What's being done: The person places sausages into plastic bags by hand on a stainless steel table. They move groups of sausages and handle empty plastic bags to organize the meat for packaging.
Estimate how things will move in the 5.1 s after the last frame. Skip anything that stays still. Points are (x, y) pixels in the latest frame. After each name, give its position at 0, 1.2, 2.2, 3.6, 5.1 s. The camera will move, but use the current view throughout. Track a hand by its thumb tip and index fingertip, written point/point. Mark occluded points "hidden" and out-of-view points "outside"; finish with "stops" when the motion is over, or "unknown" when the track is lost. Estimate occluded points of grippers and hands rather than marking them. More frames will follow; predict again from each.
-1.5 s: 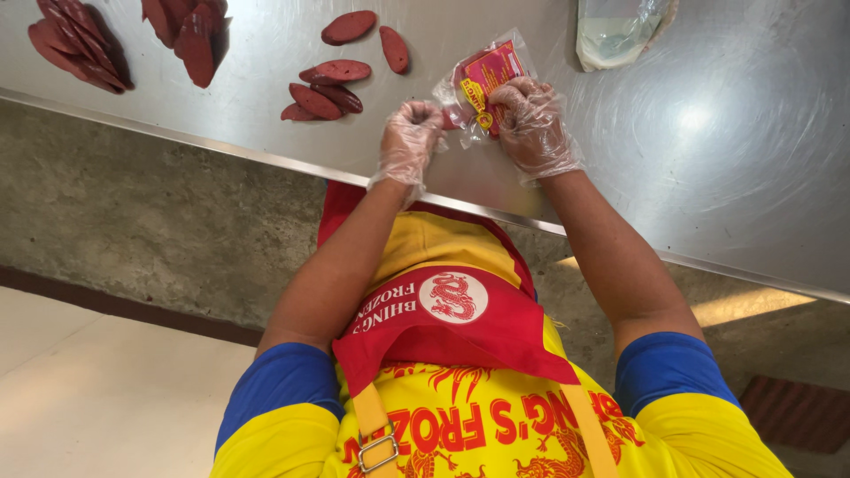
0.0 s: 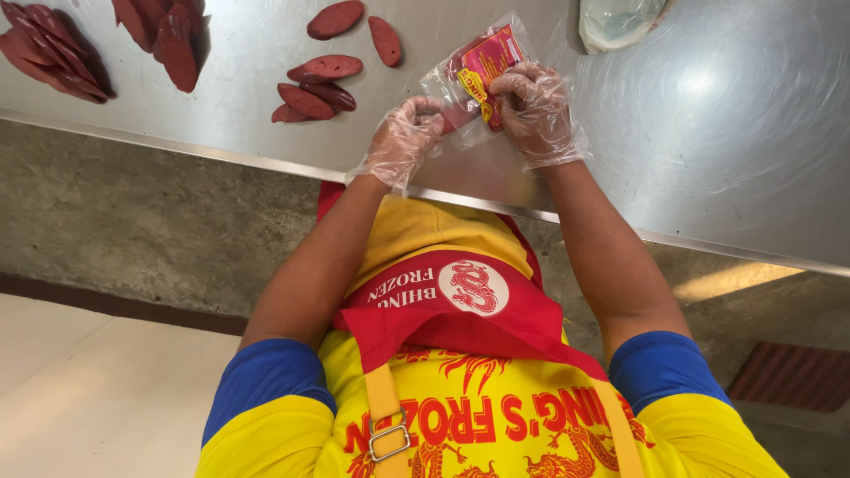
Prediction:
red-labeled plastic bag with sausage slices: (481, 77) (478, 81) (549, 72) (573, 57) (508, 76)
oval sausage slice: (303, 76) (399, 107) hidden hidden hidden
oval sausage slice: (305, 101) (305, 101) (305, 101) (305, 101) (299, 62)
left hand: (444, 123)/(444, 109) (389, 103)/(386, 106) (489, 123)/(484, 118) (493, 80)/(491, 60) (324, 74)/(294, 63)
right hand: (502, 94)/(496, 90) (502, 99)/(496, 95) (508, 79)/(496, 51) (497, 85)/(498, 28) (490, 149)/(512, 103)

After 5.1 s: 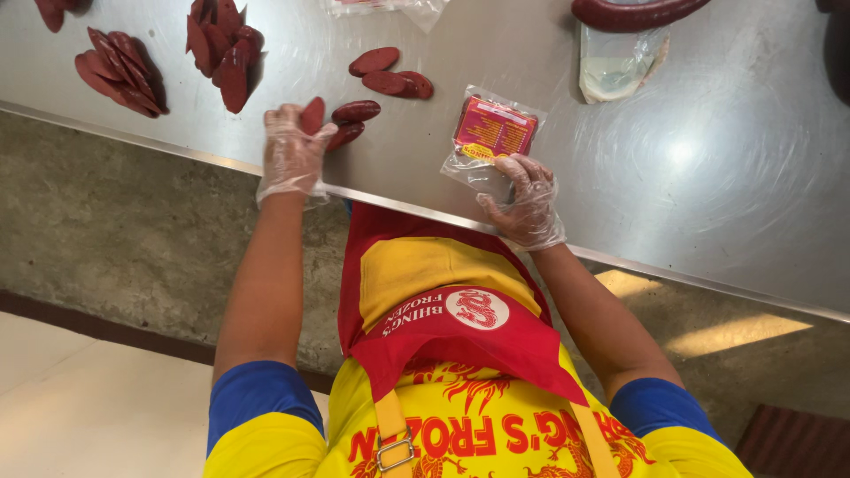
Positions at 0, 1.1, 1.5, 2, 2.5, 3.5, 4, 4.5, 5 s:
red-labeled plastic bag with sausage slices: (494, 135) (507, 135) (511, 133) (510, 127) (512, 126) (511, 126) (511, 124) (506, 124) (512, 131)
oval sausage slice: (417, 84) (417, 84) (417, 84) (434, 105) (462, 175) (454, 171) (467, 163) hidden hidden
dark sausage slice: (356, 112) (356, 112) (356, 112) (356, 112) (356, 112) (356, 112) (356, 112) (356, 112) (373, 123)
left hand: (335, 128)/(309, 118) (493, 167)/(482, 162) (449, 146)/(446, 121) (437, 104)/(429, 98) (469, 171)/(462, 175) (456, 183)/(439, 181) (471, 170)/(459, 174) (471, 154)/(463, 152) (387, 133)/(380, 120)
right hand: (479, 196)/(498, 158) (498, 184)/(493, 169) (497, 183)/(502, 151) (501, 177)/(493, 146) (492, 176)/(484, 150) (490, 176)/(486, 148) (491, 174)/(482, 148) (489, 175)/(478, 151) (500, 173)/(500, 140)

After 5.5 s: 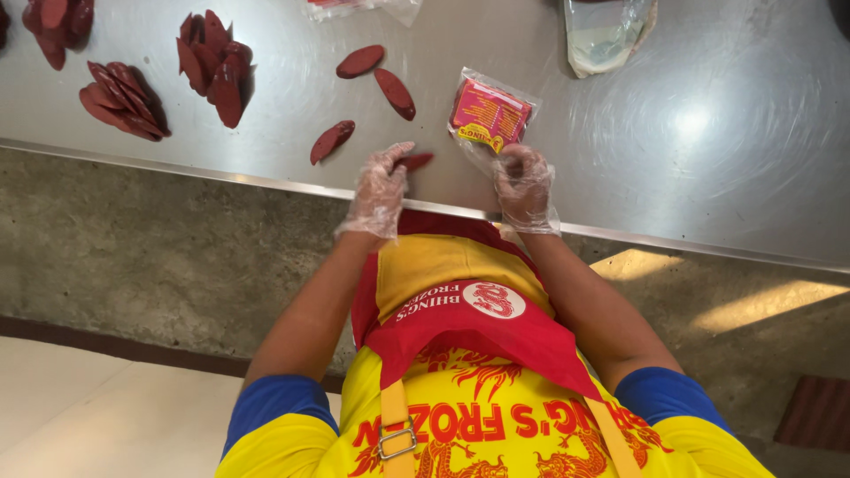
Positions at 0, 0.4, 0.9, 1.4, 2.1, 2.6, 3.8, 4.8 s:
red-labeled plastic bag with sausage slices: (491, 117) (493, 118) (491, 121) (504, 122) (508, 118) (503, 124) stops
dark sausage slice: (413, 162) (483, 163) hidden hidden hidden hidden hidden hidden
oval sausage slice: (394, 93) (394, 93) (394, 93) (415, 88) (494, 170) hidden hidden hidden
narrow sausage slice: (332, 141) (332, 141) (332, 141) (332, 141) (332, 141) (332, 141) (332, 141) (490, 186)
left hand: (418, 194)/(404, 157) (474, 174)/(465, 170) (491, 162)/(486, 157) (419, 118)/(397, 113) (465, 196)/(473, 177) (459, 127)/(461, 114) (471, 153)/(481, 147) (463, 195)/(466, 185)
right hand: (500, 167)/(510, 146) (495, 164)/(505, 162) (489, 169)/(495, 164) (514, 160)/(521, 141) (488, 153)/(489, 138) (484, 156)/(484, 140) (477, 172)/(475, 147) (501, 172)/(508, 169)

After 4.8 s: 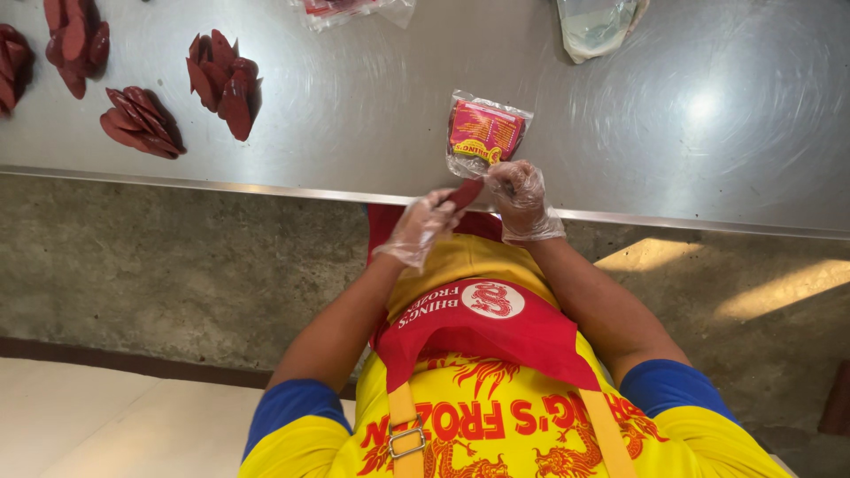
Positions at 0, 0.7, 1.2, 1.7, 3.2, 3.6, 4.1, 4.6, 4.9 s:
red-labeled plastic bag with sausage slices: (486, 133) (496, 129) (502, 130) (497, 141) (432, 179) (427, 167) (474, 192) (493, 183) (519, 149)
left hand: (452, 201)/(456, 190) (473, 164)/(470, 165) (464, 163)/(480, 135) (489, 144)/(478, 143) (421, 149)/(426, 146) (421, 175)/(424, 174) (462, 164)/(457, 142) (478, 181)/(486, 159) (502, 157)/(506, 122)
right hand: (488, 176)/(493, 174) (485, 179)/(501, 147) (512, 175)/(512, 144) (518, 122)/(504, 119) (438, 145)/(441, 146) (438, 180)/(443, 175) (485, 166)/(491, 162) (487, 188)/(500, 154) (521, 161)/(514, 148)

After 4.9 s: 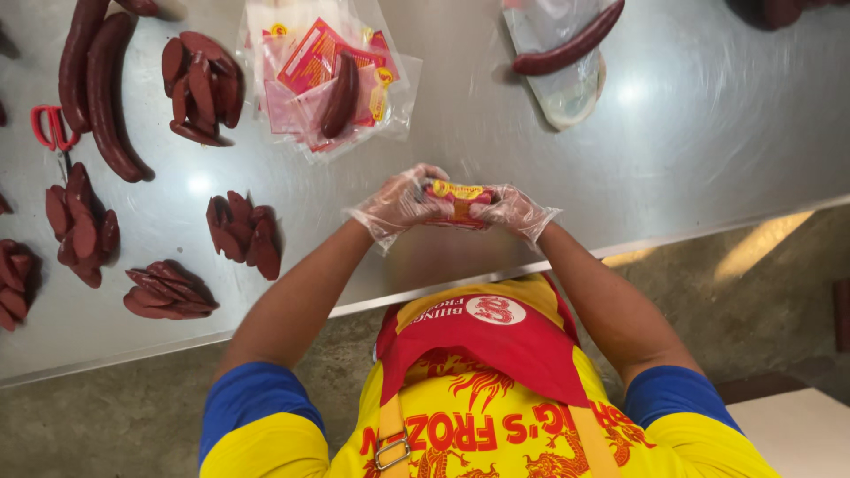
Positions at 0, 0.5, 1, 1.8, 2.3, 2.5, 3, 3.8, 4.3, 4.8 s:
red-labeled plastic bag with sausage slices: (458, 203) (472, 42) hidden hidden hidden hidden hidden (387, 10) stops
pile of sausage slices: (244, 234) (244, 234) (244, 234) (244, 234) (244, 234) (232, 236) (335, 257) stops
long curved sausage: (571, 49) (571, 49) (571, 49) (534, 85) (533, 121) (511, 129) (532, 146) stops
white plastic bag: (558, 56) (558, 56) (558, 56) (533, 78) (529, 111) (504, 118) (508, 145) stops
short sausage: (341, 96) (341, 96) (341, 96) (341, 96) (341, 96) (341, 96) (341, 96) (346, 90) (383, 48) (357, 120)
empty red-labeled plastic bag: hidden hidden hidden hidden hidden hidden (301, 130) (317, 105) (336, 106) (263, 285)
left hand: (447, 214)/(443, 183) (431, 98)/(418, 89) outside (412, 259)/(413, 258) (208, 246)/(186, 234) (226, 209)/(202, 198) (292, 209)/(291, 187) (297, 89)/(268, 84) (295, 126)/(294, 113) (244, 260)/(254, 259)
right hand: (470, 209)/(462, 199) (501, 140)/(488, 138) (523, 126)/(531, 107) (505, 110)/(522, 53) (493, 156)/(517, 85) (465, 164)/(494, 101) (378, 169)/(374, 125) (350, 76)/(348, 64) (381, 59)/(386, 32) (303, 270)/(282, 224)

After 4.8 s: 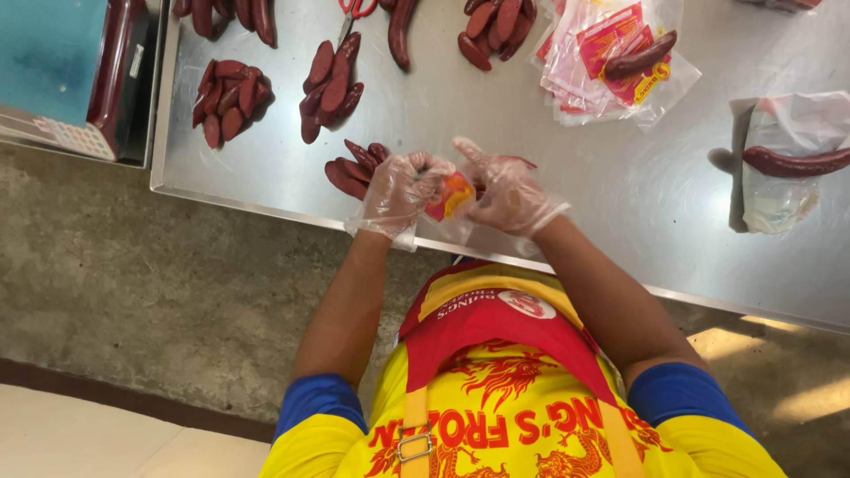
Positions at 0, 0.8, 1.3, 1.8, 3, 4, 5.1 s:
empty red-labeled plastic bag: (454, 197) (487, 154) (560, 164) (615, 197) (661, 279) (683, 246) (605, 289)
left hand: (446, 169)/(449, 173) (501, 192)/(484, 147) (562, 203)/(555, 187) (589, 246)/(595, 227) (616, 290)/(622, 284) (685, 293)/(681, 262) (569, 224)/(560, 206)
right hand: (472, 204)/(473, 156) (486, 161)/(480, 170) (550, 174)/(544, 175) (595, 207)/(594, 204) (619, 278)/(610, 272) (645, 238)/(623, 240) (601, 270)/(595, 270)

